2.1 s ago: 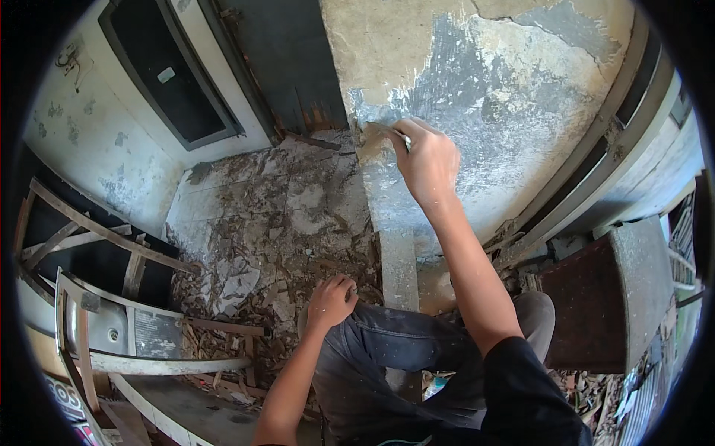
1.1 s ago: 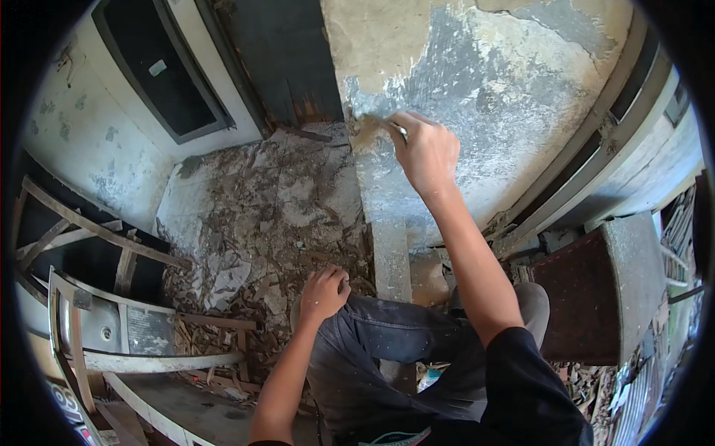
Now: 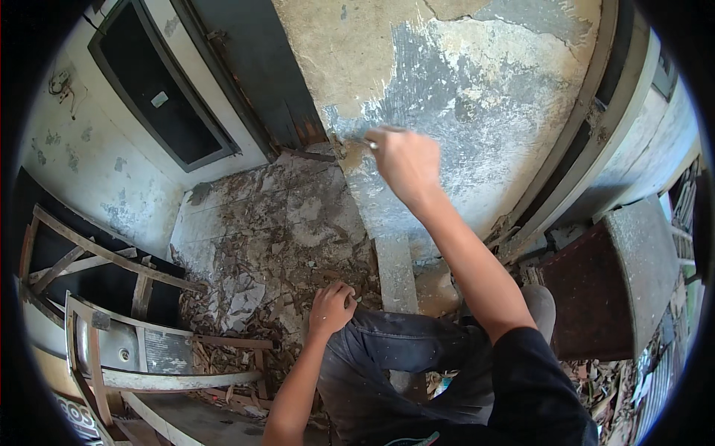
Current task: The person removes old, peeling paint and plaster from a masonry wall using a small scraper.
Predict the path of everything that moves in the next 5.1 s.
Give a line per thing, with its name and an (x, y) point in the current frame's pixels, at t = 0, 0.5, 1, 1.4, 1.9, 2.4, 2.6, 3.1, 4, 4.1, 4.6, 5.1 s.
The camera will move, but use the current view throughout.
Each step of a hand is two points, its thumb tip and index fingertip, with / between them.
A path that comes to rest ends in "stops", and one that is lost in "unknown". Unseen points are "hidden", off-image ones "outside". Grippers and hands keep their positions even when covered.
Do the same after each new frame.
small metal scraper: (368, 143) (390, 153) (391, 153) (410, 145) (388, 139) (372, 140) (384, 136) (419, 236) (455, 212) (451, 215) (446, 219) (427, 216)
left hand: (350, 298)/(350, 294) (350, 298)/(350, 295) (350, 301)/(349, 297) (353, 300)/(351, 296) (351, 300)/(348, 297) (354, 300)/(351, 297) (353, 298)/(351, 295) (346, 294)/(347, 291) (289, 222)/(287, 199) (356, 316)/(369, 298) (301, 227)/(306, 215) (130, 272)/(100, 243)
right hand: (369, 141)/(370, 140) (382, 153)/(380, 149) (385, 153)/(385, 151) (392, 145)/(391, 140) (374, 142)/(373, 137) (363, 145)/(365, 143) (372, 141)/(374, 137) (417, 235)/(420, 232) (450, 214)/(450, 210) (449, 215)/(448, 211) (445, 224)/(436, 211) (439, 224)/(422, 204)

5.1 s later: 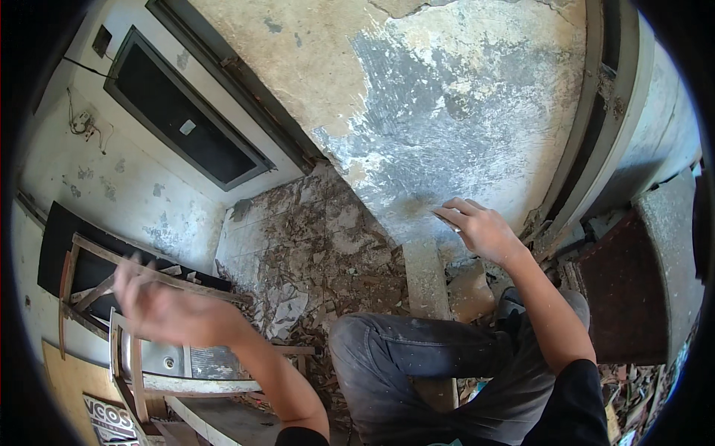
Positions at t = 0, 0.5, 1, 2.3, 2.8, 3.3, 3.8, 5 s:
small metal scraper: (447, 221) (400, 208) (376, 220) (394, 157) (390, 156) (385, 130) (393, 150) (387, 131)
left hand: (159, 287)/(135, 267) (392, 235)/(375, 204) (363, 216)/(368, 209) (387, 306)/(385, 304) stops
right hand: (461, 228)/(440, 209) (416, 228)/(397, 201) (390, 246)/(379, 217) (387, 151)/(392, 153) (384, 145)/(391, 150) (381, 129)/(384, 135) (387, 143)/(392, 148) (381, 133)/(384, 137)

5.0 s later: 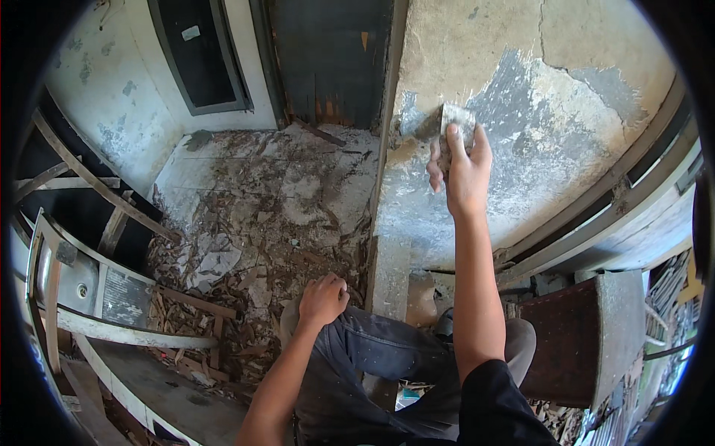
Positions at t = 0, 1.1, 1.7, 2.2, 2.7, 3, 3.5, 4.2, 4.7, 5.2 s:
small metal scraper: (456, 129) (447, 144) (451, 125) (455, 125) (442, 146) (441, 141) (454, 128) (455, 140) (461, 132) (442, 142)

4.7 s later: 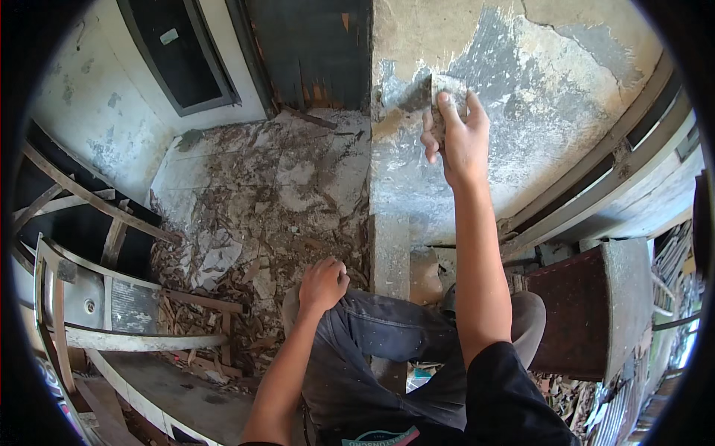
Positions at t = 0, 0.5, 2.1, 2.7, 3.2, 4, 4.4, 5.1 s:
small metal scraper: (447, 99) (428, 111) (437, 88) (423, 107) (426, 85) (399, 161) (441, 241) (446, 231)
left hand: (344, 275)/(341, 274) (344, 274)/(340, 273) (346, 276)/(343, 275) (345, 274)/(342, 274) (345, 275)/(341, 276) (343, 275)/(339, 275) (345, 273)/(344, 270) outside
right hand: (441, 95)/(440, 99) (422, 103)/(421, 107) (430, 86)/(427, 92) (416, 99)/(417, 107) (417, 81)/(415, 88) (398, 164)/(400, 167) (437, 247)/(441, 235) (445, 237)/(440, 224)

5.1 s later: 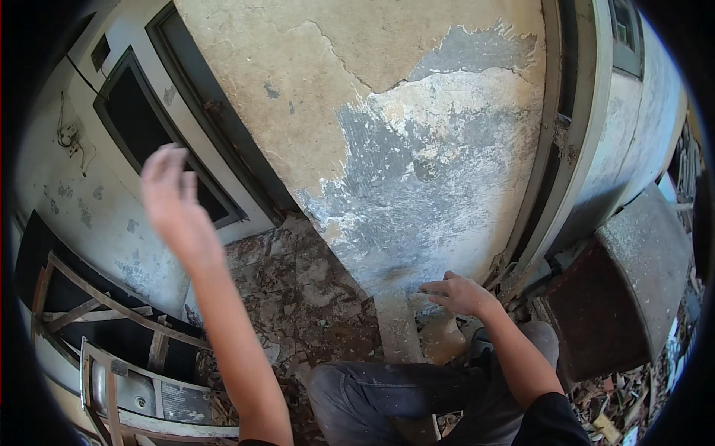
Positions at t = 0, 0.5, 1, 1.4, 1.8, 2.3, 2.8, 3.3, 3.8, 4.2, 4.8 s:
small metal scraper: (429, 293) (427, 285) (443, 258) (482, 240) (496, 196) (463, 83) (458, 64) (477, 47) (467, 70) (456, 69) (474, 40)
left hand: (183, 182)/(177, 162) (383, 345)/(386, 338) (397, 344)/(402, 339) (385, 342)/(389, 338) (390, 344)/(394, 339) (395, 344)/(397, 341) (397, 345)/(400, 342) (401, 344)/(404, 341) (402, 344)/(406, 341) stops
right hand: (428, 299)/(423, 289) (429, 297)/(419, 283) (438, 266)/(434, 243) (469, 243)/(472, 221) (482, 206)/(490, 177) (449, 97)/(453, 66) (447, 76)/(450, 53) (460, 57)/(461, 39) (458, 80)/(462, 58) (448, 81)/(451, 58) (461, 52)/(462, 33)

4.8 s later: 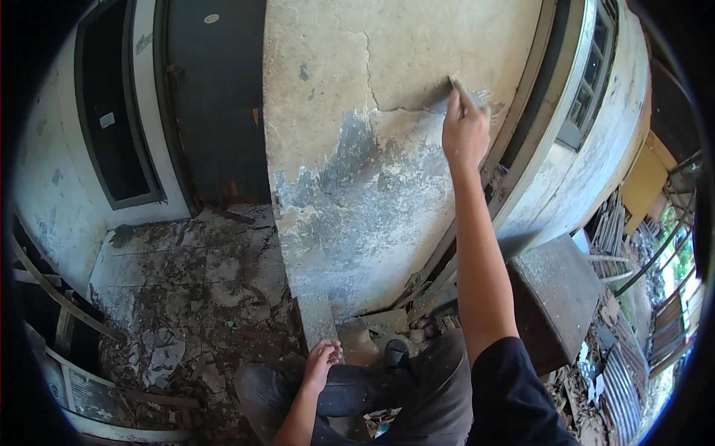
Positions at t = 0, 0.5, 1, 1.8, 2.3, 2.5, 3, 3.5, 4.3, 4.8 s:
small metal scraper: (460, 94) (467, 102) (471, 103) (495, 101) (481, 114) (483, 113) (483, 114) (486, 108) (486, 105) (487, 100)
left hand: (330, 346)/(336, 344) (331, 347)/(336, 345) (338, 348)/(343, 347) (347, 353)/(352, 352) (351, 357)/(356, 354) (355, 362)/(358, 358) (357, 365)/(361, 361) stops
right hand: (448, 99)/(453, 85) (457, 101)/(463, 88) (461, 106)/(466, 95) (486, 99)/(490, 93) (478, 113)/(482, 107) (480, 111)/(485, 104) (481, 112)/(486, 105) (480, 109)/(484, 102) (480, 105)/(484, 96) (482, 101)/(487, 95)

